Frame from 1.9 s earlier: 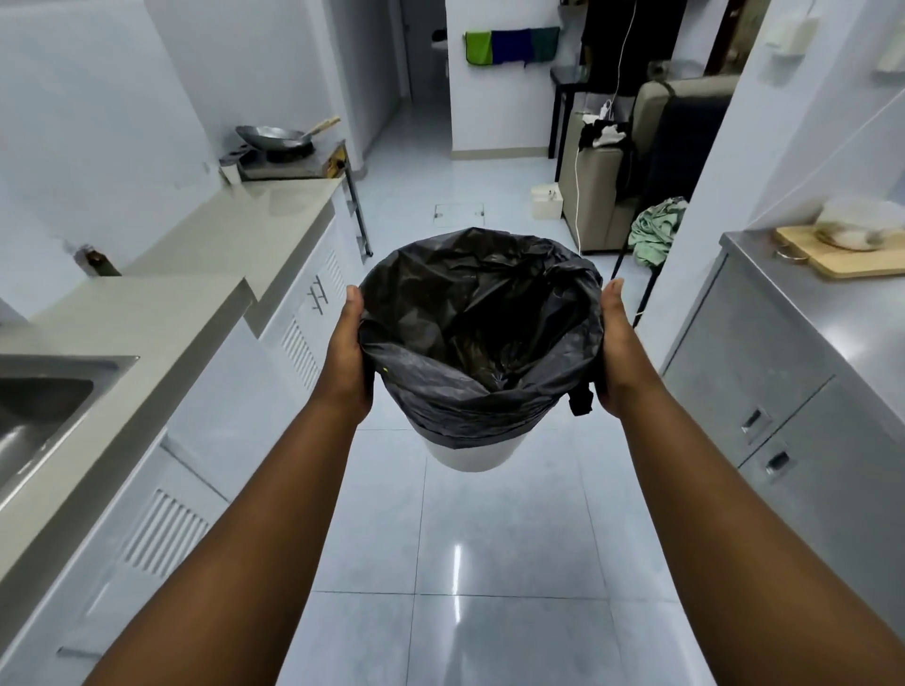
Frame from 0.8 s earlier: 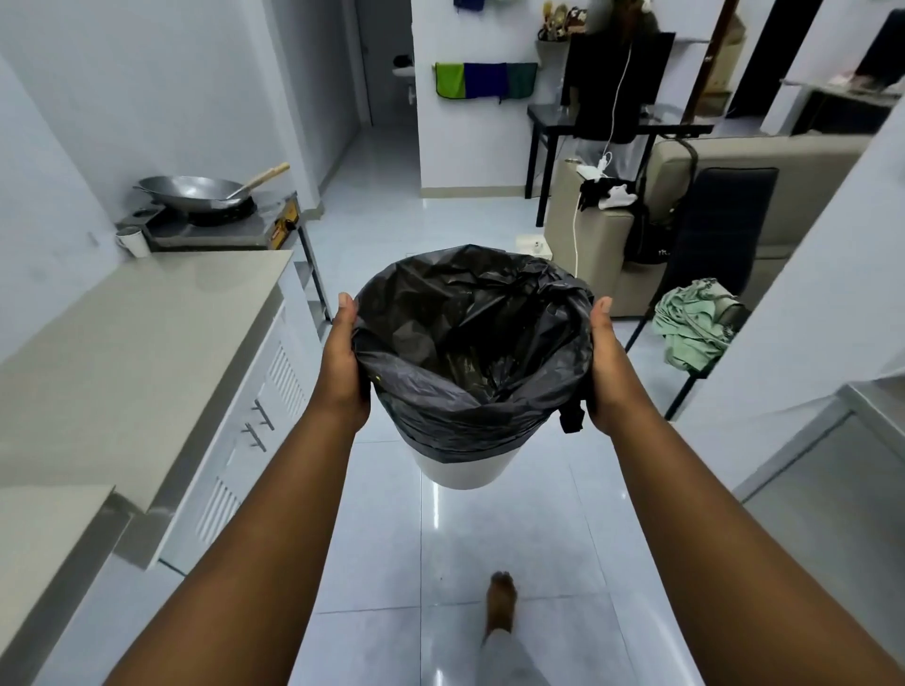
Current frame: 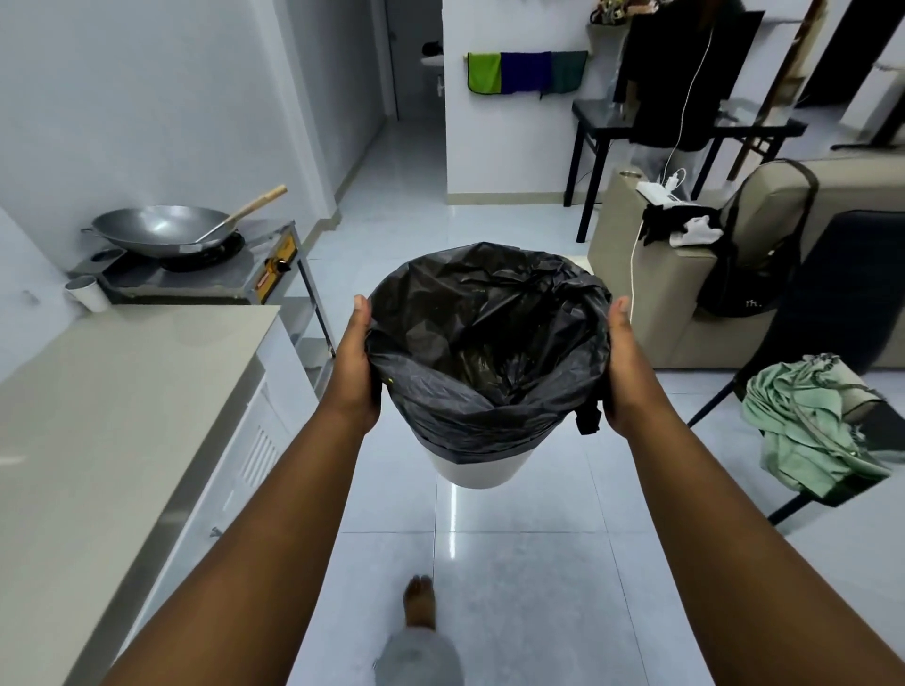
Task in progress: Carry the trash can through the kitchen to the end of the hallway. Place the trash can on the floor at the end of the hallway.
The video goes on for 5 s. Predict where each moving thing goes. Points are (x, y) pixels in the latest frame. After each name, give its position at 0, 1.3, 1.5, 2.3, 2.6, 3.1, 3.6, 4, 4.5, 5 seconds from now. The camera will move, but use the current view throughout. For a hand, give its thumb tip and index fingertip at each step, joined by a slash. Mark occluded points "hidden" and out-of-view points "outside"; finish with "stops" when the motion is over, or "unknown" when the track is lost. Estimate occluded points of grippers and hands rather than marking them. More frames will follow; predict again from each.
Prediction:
white trash can with black liner: (488, 359) (453, 141) (448, 135) (384, 100) (348, 108) (309, 118) (314, 142) (323, 182) (337, 248) (346, 276)
left hand: (364, 293)/(413, 294) (402, 109)/(424, 111) (399, 103)/(418, 107) (343, 78)/(355, 80) (313, 87)/(318, 95) (291, 94)/(285, 108) (296, 119)/(292, 131) (305, 163)/(302, 183) (321, 243)/(325, 251) (329, 275)/(334, 287)
right hand: (616, 289)/(557, 305) (500, 97)/(484, 122) (490, 92)/(473, 113) (411, 64)/(401, 85) (368, 69)/(358, 90) (321, 88)/(314, 101) (322, 124)/(320, 127) (330, 167)/(326, 168) (341, 235)/(339, 239) (349, 261)/(349, 266)

